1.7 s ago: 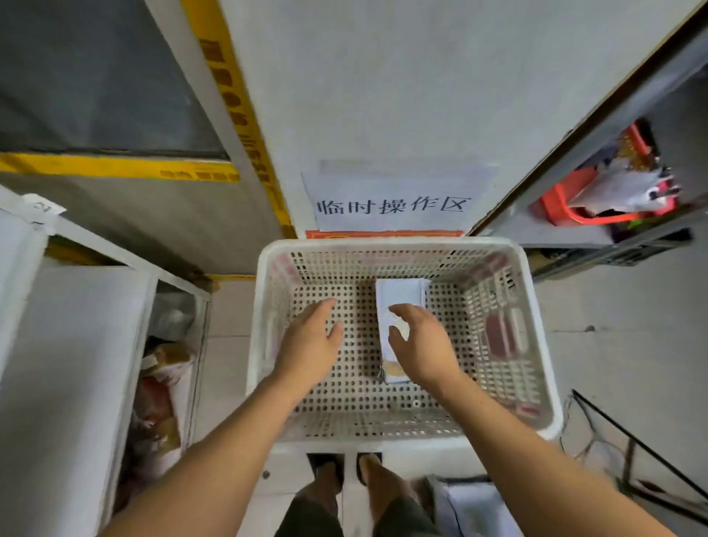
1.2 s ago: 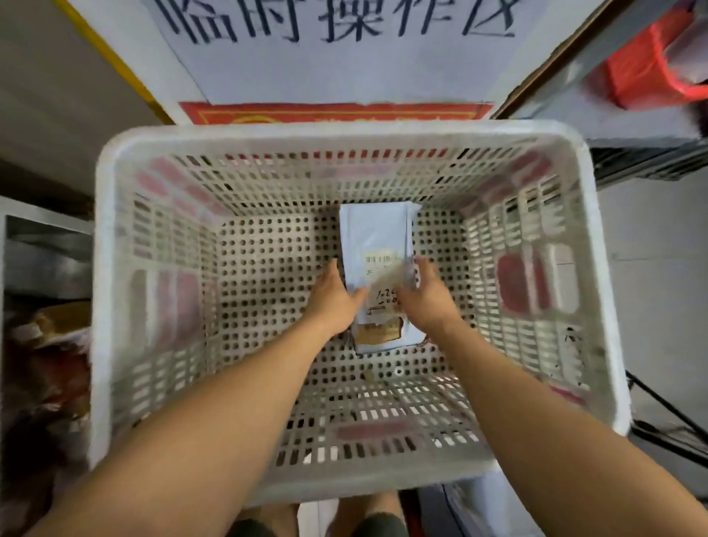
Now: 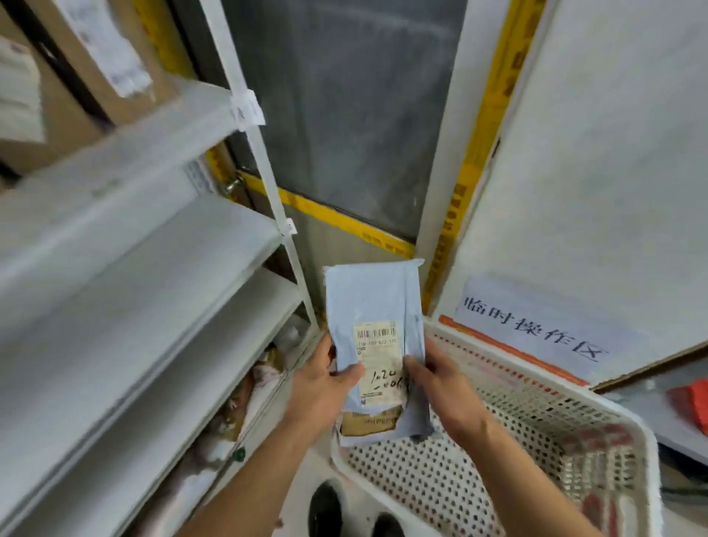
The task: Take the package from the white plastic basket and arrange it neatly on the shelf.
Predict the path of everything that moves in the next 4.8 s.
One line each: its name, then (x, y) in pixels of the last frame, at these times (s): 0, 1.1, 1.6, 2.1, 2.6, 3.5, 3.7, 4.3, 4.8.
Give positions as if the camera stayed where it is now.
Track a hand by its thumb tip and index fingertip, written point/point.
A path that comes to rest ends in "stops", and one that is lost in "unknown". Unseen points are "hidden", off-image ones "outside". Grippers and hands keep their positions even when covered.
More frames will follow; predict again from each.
pale blue plastic mailer package: (377, 349) (11, 62) (90, 20) (106, 16) (100, 20) (106, 12) stops
left hand: (361, 364)/(350, 331) outside (97, 91)/(32, 14) (108, 84)/(48, 20) (102, 79)/(43, 13) (106, 73)/(59, 28) (101, 69)/(58, 28) (83, 76)/(40, 39) (30, 111)/(6, 87)
right hand: (410, 359)/(400, 336) (101, 81)/(82, 49) (162, 62)/(136, 25) (167, 57)/(146, 25) (157, 52)/(134, 19) (142, 59)/(147, 35) (143, 64)/(140, 28) (135, 66)/(146, 26) (77, 111)/(84, 63)

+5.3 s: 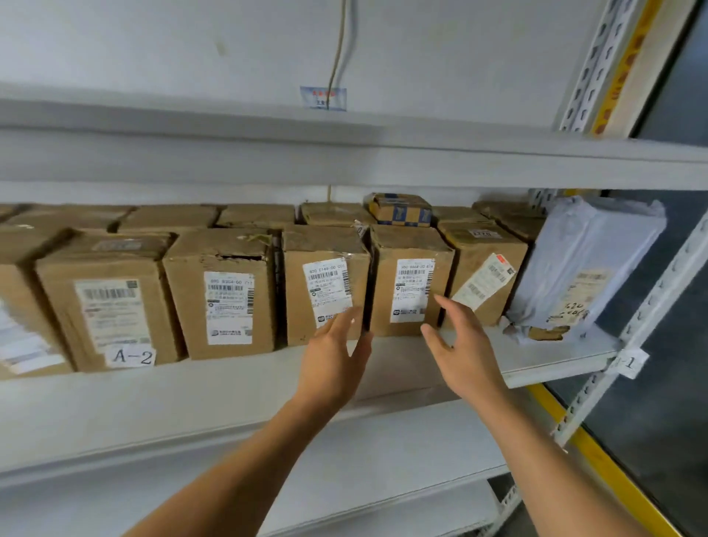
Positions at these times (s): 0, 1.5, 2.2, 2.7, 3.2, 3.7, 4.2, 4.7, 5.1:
cardboard box with tilted red-marked label: (481, 275) (473, 272) (458, 277) (457, 274) (456, 275) (452, 276) stops
brown cardboard box with white label: (524, 244) (524, 244) (524, 244) (515, 244) (513, 248) (515, 244) (516, 243) (510, 249) (512, 259)
left hand: (369, 332)/(361, 305) (509, 255)/(470, 221) (518, 223)/(490, 211) (533, 225)/(536, 214) (523, 230)/(507, 219) (515, 231)/(507, 213) (523, 231)/(498, 230) (510, 227)/(485, 219) (501, 228)/(497, 218)
right hand: (425, 324)/(436, 293) (482, 291)/(513, 269) (465, 298)/(495, 270) (464, 284)/(502, 264) (458, 282)/(492, 263) (465, 289)/(510, 257) (467, 281)/(516, 260) (458, 279)/(508, 259) (457, 295)/(501, 269)

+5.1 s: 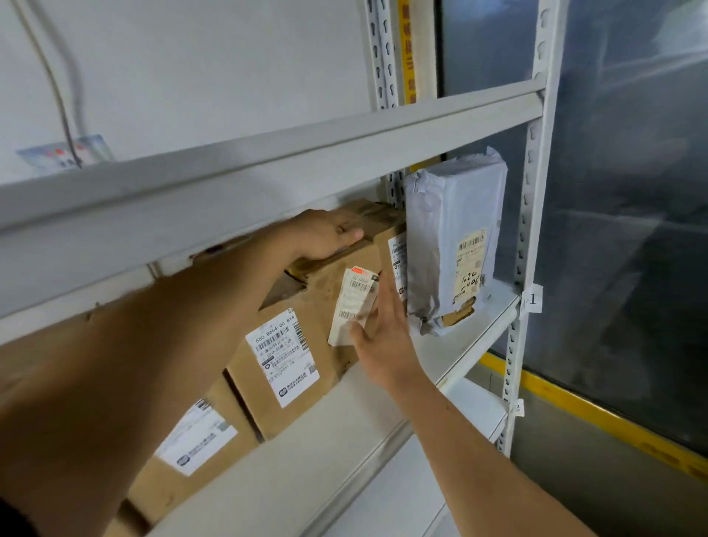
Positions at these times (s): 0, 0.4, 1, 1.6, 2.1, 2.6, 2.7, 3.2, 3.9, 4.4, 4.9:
left hand: (365, 230)/(359, 219) (310, 325)/(287, 267) (295, 335)/(263, 280) (178, 421)/(120, 351) outside outside unknown
right hand: (355, 323)/(385, 273) (329, 346)/(359, 281) (318, 363)/(348, 297) (221, 391)/(199, 319) (94, 439)/(71, 374) outside outside unknown

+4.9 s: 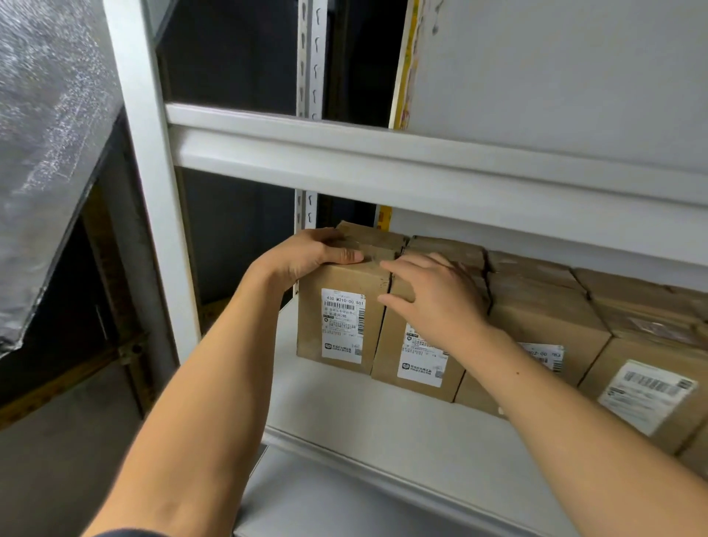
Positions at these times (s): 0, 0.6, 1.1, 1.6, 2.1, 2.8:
brown cardboard box with white label: (343, 310) (349, 312) (356, 314) (358, 313) (395, 328) (395, 328)
left hand: (363, 259)/(354, 240) (370, 262)/(361, 238) (376, 267)/(364, 238) (375, 244)/(356, 229) (648, 378)/(641, 308) outside
right hand: (377, 291)/(381, 257) (394, 303)/(397, 253) (454, 321)/(457, 261) (482, 323)/(486, 273) outside outside

